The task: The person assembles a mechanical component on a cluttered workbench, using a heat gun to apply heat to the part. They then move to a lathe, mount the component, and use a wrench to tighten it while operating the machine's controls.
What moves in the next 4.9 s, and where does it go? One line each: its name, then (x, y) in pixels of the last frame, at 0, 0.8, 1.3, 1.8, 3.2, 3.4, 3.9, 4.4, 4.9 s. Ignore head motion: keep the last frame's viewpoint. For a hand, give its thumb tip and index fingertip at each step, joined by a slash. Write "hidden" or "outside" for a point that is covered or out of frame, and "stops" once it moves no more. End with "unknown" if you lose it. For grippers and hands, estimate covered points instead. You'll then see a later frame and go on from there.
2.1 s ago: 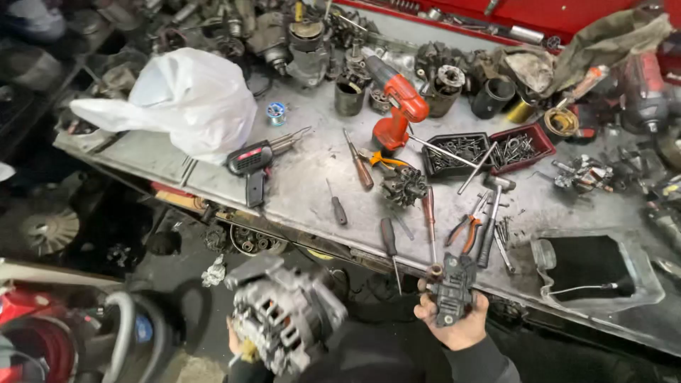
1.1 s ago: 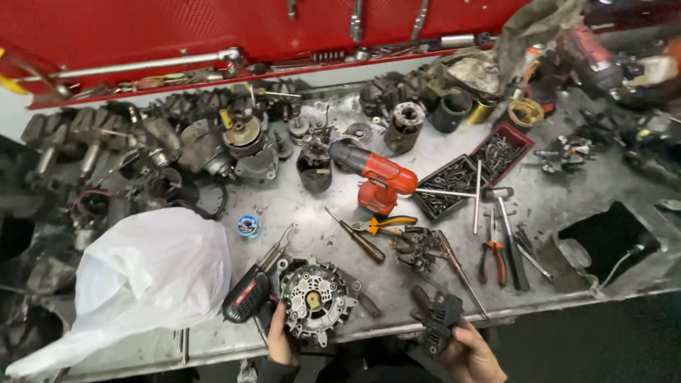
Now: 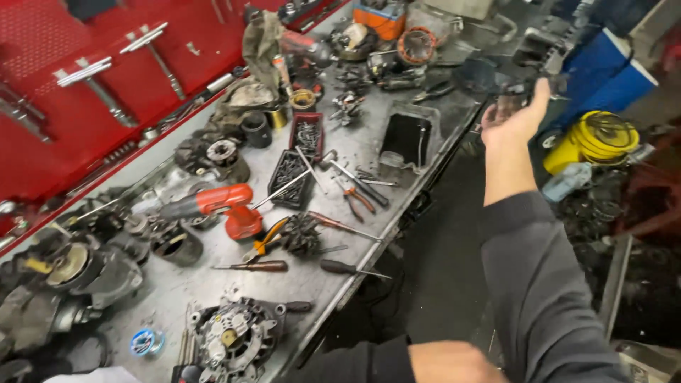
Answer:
black voltage regulator: (515, 98) (578, 179) (636, 254) (603, 264) (485, 180) (437, 139) (433, 251) (405, 316) (318, 369)
left hand: (497, 377)/(477, 368) (619, 352)/(578, 345) (627, 157)/(628, 150) unknown
right hand: (547, 83)/(525, 90) (606, 172)/(589, 173) (659, 269)/(636, 240) (606, 284)/(602, 257) (572, 273)/(553, 272) unknown

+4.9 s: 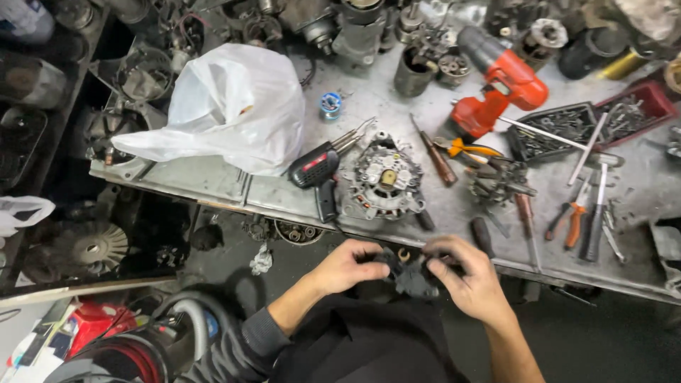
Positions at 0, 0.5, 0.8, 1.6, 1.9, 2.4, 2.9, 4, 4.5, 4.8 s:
silver alternator: (385, 181) (385, 181) (385, 181) (383, 182) (379, 183) (324, 199) (330, 199) (390, 182) stops
black voltage regulator: (410, 273) (384, 210) (383, 204) (381, 198) (381, 198) (381, 198) (381, 198) (385, 201) stops
left hand: (386, 272)/(392, 266) (363, 210)/(363, 221) (362, 202)/(363, 211) (363, 210)/(356, 166) (357, 212)/(352, 168) (298, 191)/(300, 178) (321, 226)/(291, 182) (386, 217)/(385, 174) stops
right hand: (428, 266)/(428, 253) (397, 227)/(406, 206) (395, 220)/(410, 199) (401, 212)/(424, 181) (429, 217)/(450, 190) (654, 191)/(661, 184) (634, 178)/(640, 173) (411, 211)/(410, 203) (409, 217)/(413, 201) (406, 207)/(419, 194)

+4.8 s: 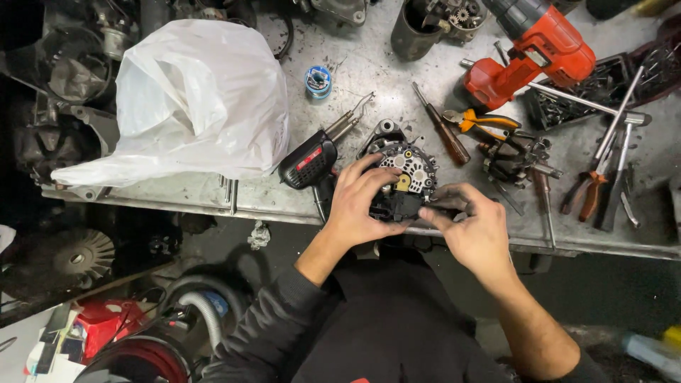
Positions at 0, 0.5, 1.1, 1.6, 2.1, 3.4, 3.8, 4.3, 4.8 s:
silver alternator: (398, 178) (398, 178) (408, 176) (406, 172) (399, 177) (385, 184) (398, 179) (426, 173) (411, 168)
left hand: (403, 223)/(396, 178) (403, 222)/(397, 173) (405, 219)/(384, 164) (410, 218)/(376, 156) (393, 225)/(361, 159) (391, 226)/(359, 161) (382, 229)/(369, 184) (413, 200)/(406, 177) (408, 202)/(403, 186)
right hand: (424, 212)/(438, 195) (424, 212)/(441, 196) (630, 158)/(643, 149) (612, 135)/(624, 123) (465, 186)/(464, 169) (374, 202)/(362, 170) (504, 201)/(517, 185) (661, 186)/(671, 174) (615, 161)/(611, 152)

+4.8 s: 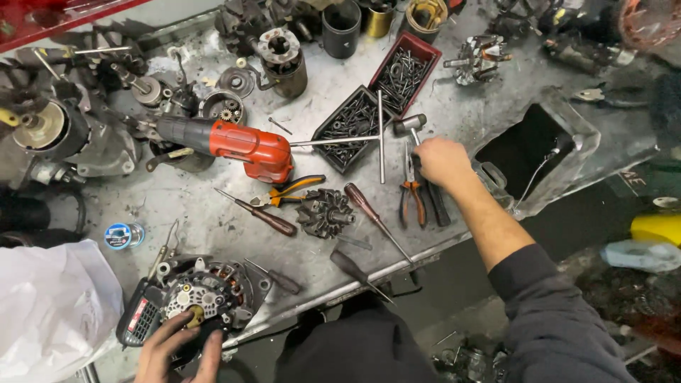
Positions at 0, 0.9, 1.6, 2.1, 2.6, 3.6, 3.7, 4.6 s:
silver alternator: (202, 301) (170, 330) (181, 320) (184, 319) (186, 318) (178, 328) (170, 333) (156, 337)
black voltage regulator: (202, 338) (202, 345) (227, 327) (231, 323) (233, 320) (228, 326) stops
red cordless drill: (239, 145) (239, 145) (239, 145) (239, 145) (239, 145) (239, 145) (239, 145) (239, 100)
left hand: (218, 332)/(193, 330) (208, 369)/(167, 340) (220, 353)/(184, 318) (224, 353)/(186, 322) (224, 352)/(186, 321) (215, 365)/(176, 337) (208, 371)/(166, 344) outside
right hand: (424, 166)/(418, 158) (289, 294)/(287, 278) (230, 345)/(217, 328) (232, 340)/(223, 327) (232, 334)/(227, 319) (233, 306)/(236, 275) (239, 269)/(241, 241) (245, 133)/(245, 104)

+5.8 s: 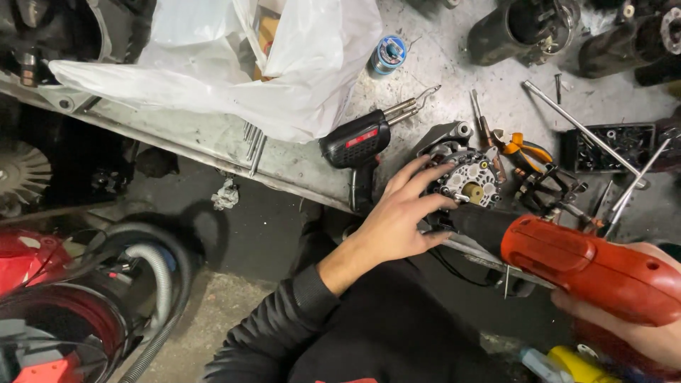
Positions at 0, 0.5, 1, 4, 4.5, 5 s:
red cordless drill: (580, 266) (576, 259) (571, 252) (608, 226) (604, 207) (599, 176)
left hand: (444, 240)/(450, 209) (446, 236)/(450, 200) (448, 240)/(447, 191) (469, 226)/(486, 134) (471, 233)/(485, 131) (469, 234)/(485, 132)

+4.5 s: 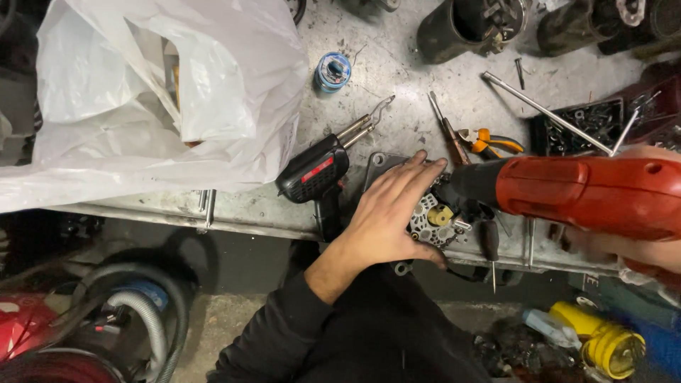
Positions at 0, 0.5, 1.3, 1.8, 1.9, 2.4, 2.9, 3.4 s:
silver alternator: (421, 211) (424, 217) (423, 214) (424, 216) (422, 217) stops
red cordless drill: (576, 205) (562, 192) (555, 196) (554, 201) (551, 202) (578, 207) (574, 202) (575, 200)

